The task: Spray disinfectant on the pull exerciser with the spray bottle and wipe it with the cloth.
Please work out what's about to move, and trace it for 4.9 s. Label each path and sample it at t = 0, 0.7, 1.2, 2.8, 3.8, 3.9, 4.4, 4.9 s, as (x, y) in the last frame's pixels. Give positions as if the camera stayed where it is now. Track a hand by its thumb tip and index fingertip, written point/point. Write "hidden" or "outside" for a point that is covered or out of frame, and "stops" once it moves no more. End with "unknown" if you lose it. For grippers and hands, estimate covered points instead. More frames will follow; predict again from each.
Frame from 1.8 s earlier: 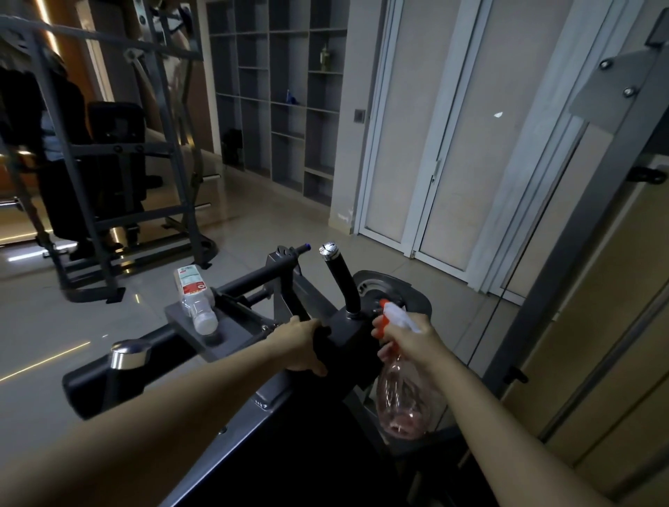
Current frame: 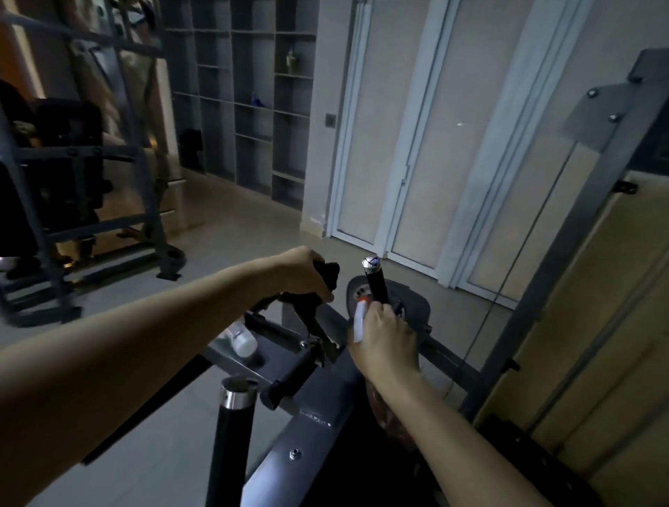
clear pink spray bottle with white and orange trigger: (380, 395) (329, 355) (333, 370) stops
dark cleaning cloth: (317, 291) (271, 294) (291, 244) (403, 273) (387, 280) (381, 291) (375, 287) (388, 283)
left hand: (327, 297)/(321, 276) (285, 292)/(278, 284) (294, 222)/(293, 226) (373, 261)/(367, 264) (373, 256)/(361, 258) (372, 255)/(360, 258) (366, 253)/(363, 264) (386, 263)/(368, 251)
right hand: (362, 305)/(367, 319) (298, 300)/(323, 301) (338, 368)/(361, 275) (408, 270)/(415, 266) (395, 283)/(395, 281) (393, 279)/(393, 282) (384, 273)/(382, 281) (389, 284)/(383, 282)

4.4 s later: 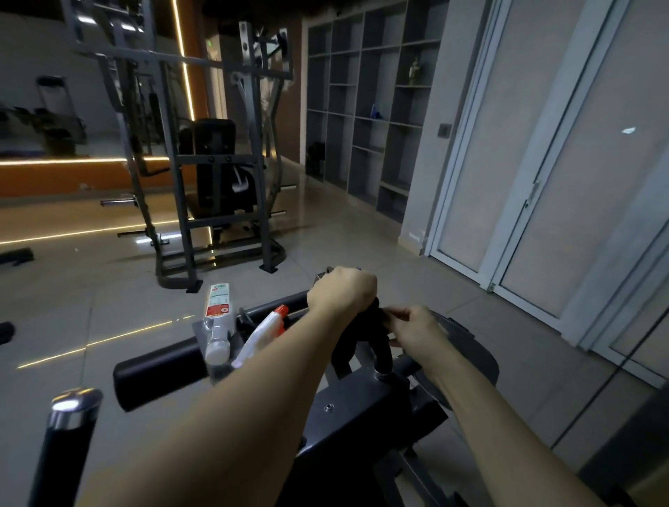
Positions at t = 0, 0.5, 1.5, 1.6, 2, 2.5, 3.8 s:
dark cleaning cloth: (361, 326) (376, 326) (373, 320) (375, 319) (349, 324) (366, 309) (402, 282)
left hand: (359, 282)/(355, 295) (378, 300)/(361, 281) (373, 295)/(359, 291) (375, 292)/(360, 285) (362, 282)/(353, 295) (382, 275)/(343, 284) (382, 289)/(368, 296)
right hand: (377, 312)/(369, 322) (378, 327)/(367, 324) (374, 317)/(367, 320) (376, 320)/(369, 320) (373, 324)/(373, 320) (410, 285)/(407, 293) (426, 256)/(421, 261)

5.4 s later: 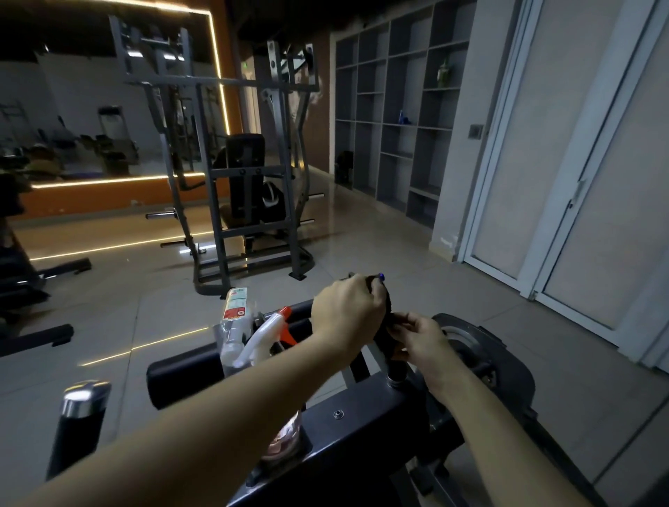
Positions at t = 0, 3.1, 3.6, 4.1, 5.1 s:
dark cleaning cloth: (384, 324) (383, 355) (366, 307) (396, 380) (402, 363)
right hand: (388, 325)/(381, 322) (374, 360)/(389, 352) (353, 309)/(373, 303) (389, 384)/(395, 379) (417, 365)/(400, 348)

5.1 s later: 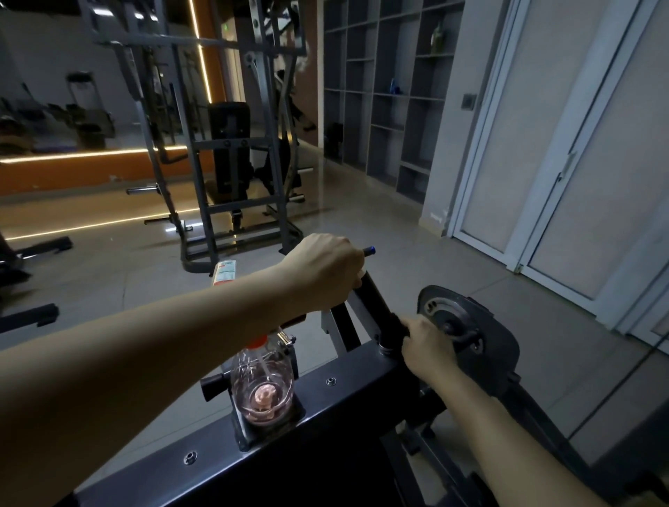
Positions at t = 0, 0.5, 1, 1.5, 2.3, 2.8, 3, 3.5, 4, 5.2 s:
dark cleaning cloth: (393, 332) (371, 277) (396, 333) (378, 298) (370, 322) (358, 282) (360, 295) (360, 328) (380, 348) (389, 349)
left hand: (359, 270)/(345, 269) (352, 271)/(352, 271) (351, 267)/(351, 268) (349, 271)/(349, 269) (370, 325)/(367, 306) (370, 279)/(350, 252) (369, 292)/(356, 278) (364, 328)/(361, 314) (395, 341)/(386, 337) (389, 345)/(377, 333)
right hand: (409, 333)/(392, 318) (369, 270)/(352, 267) (413, 340)/(391, 326) (395, 298)/(376, 286) (386, 298)/(366, 300) (385, 304)/(374, 286) (392, 301)/(378, 287) (399, 301)/(383, 291) (401, 302)/(382, 289) (408, 344)/(389, 336)

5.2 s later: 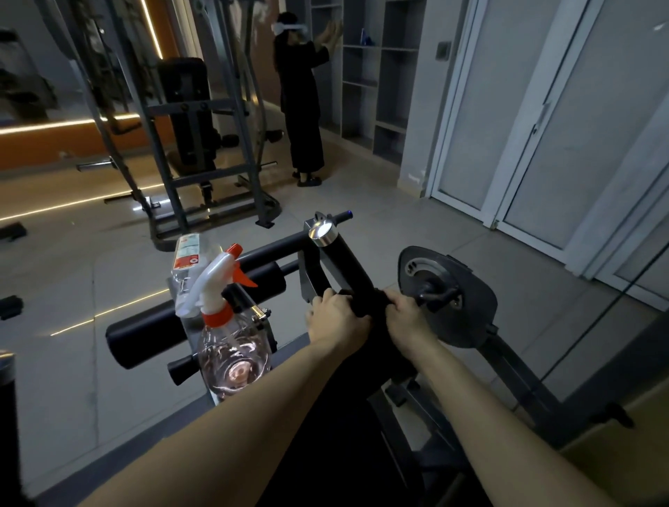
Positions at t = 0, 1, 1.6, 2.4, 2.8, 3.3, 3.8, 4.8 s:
dark cleaning cloth: (370, 314) (370, 314) (372, 336) (365, 318) (366, 321) (362, 325) (371, 316) (311, 376)
left hand: (369, 309)/(357, 299) (367, 313)/(363, 297) (371, 345)/(360, 330) (364, 320)/(357, 311) (363, 315)/(358, 296) (356, 329)/(350, 324) (355, 316)/(366, 302) (338, 403)/(321, 367)
right hand: (389, 307)/(368, 301) (387, 300)/(371, 289) (398, 345)/(386, 318) (387, 307)/(368, 305) (383, 313)/(368, 306) (378, 349)/(371, 316) (381, 317)/(368, 302) (346, 360)/(324, 372)

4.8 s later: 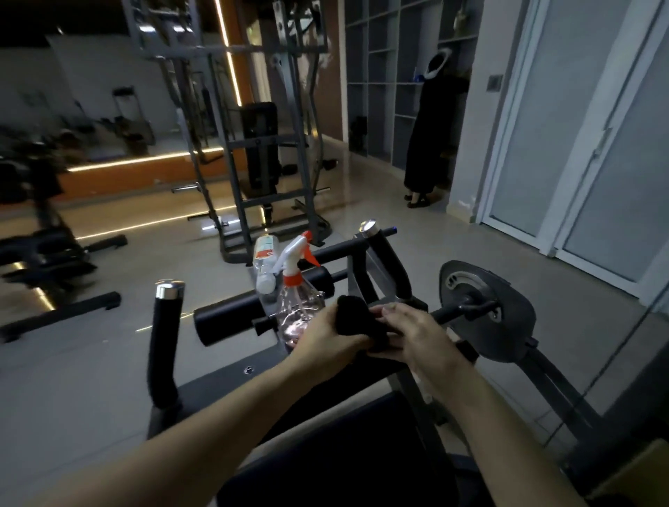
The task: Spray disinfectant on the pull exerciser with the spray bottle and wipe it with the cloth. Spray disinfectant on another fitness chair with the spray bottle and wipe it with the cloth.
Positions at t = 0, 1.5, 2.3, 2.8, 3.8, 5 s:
clear pink spray bottle with white and orange trigger: (298, 301) (376, 459) outside outside outside outside
dark cleaning cloth: (358, 320) (286, 417) (317, 480) (318, 486) outside outside
left hand: (376, 341)/(365, 317) (286, 439)/(290, 422) (335, 488)/(311, 473) (327, 499)/(309, 490) outside outside
right hand: (383, 311)/(367, 317) (351, 388)/(341, 384) (390, 465)/(390, 482) (393, 464)/(394, 477) outside outside

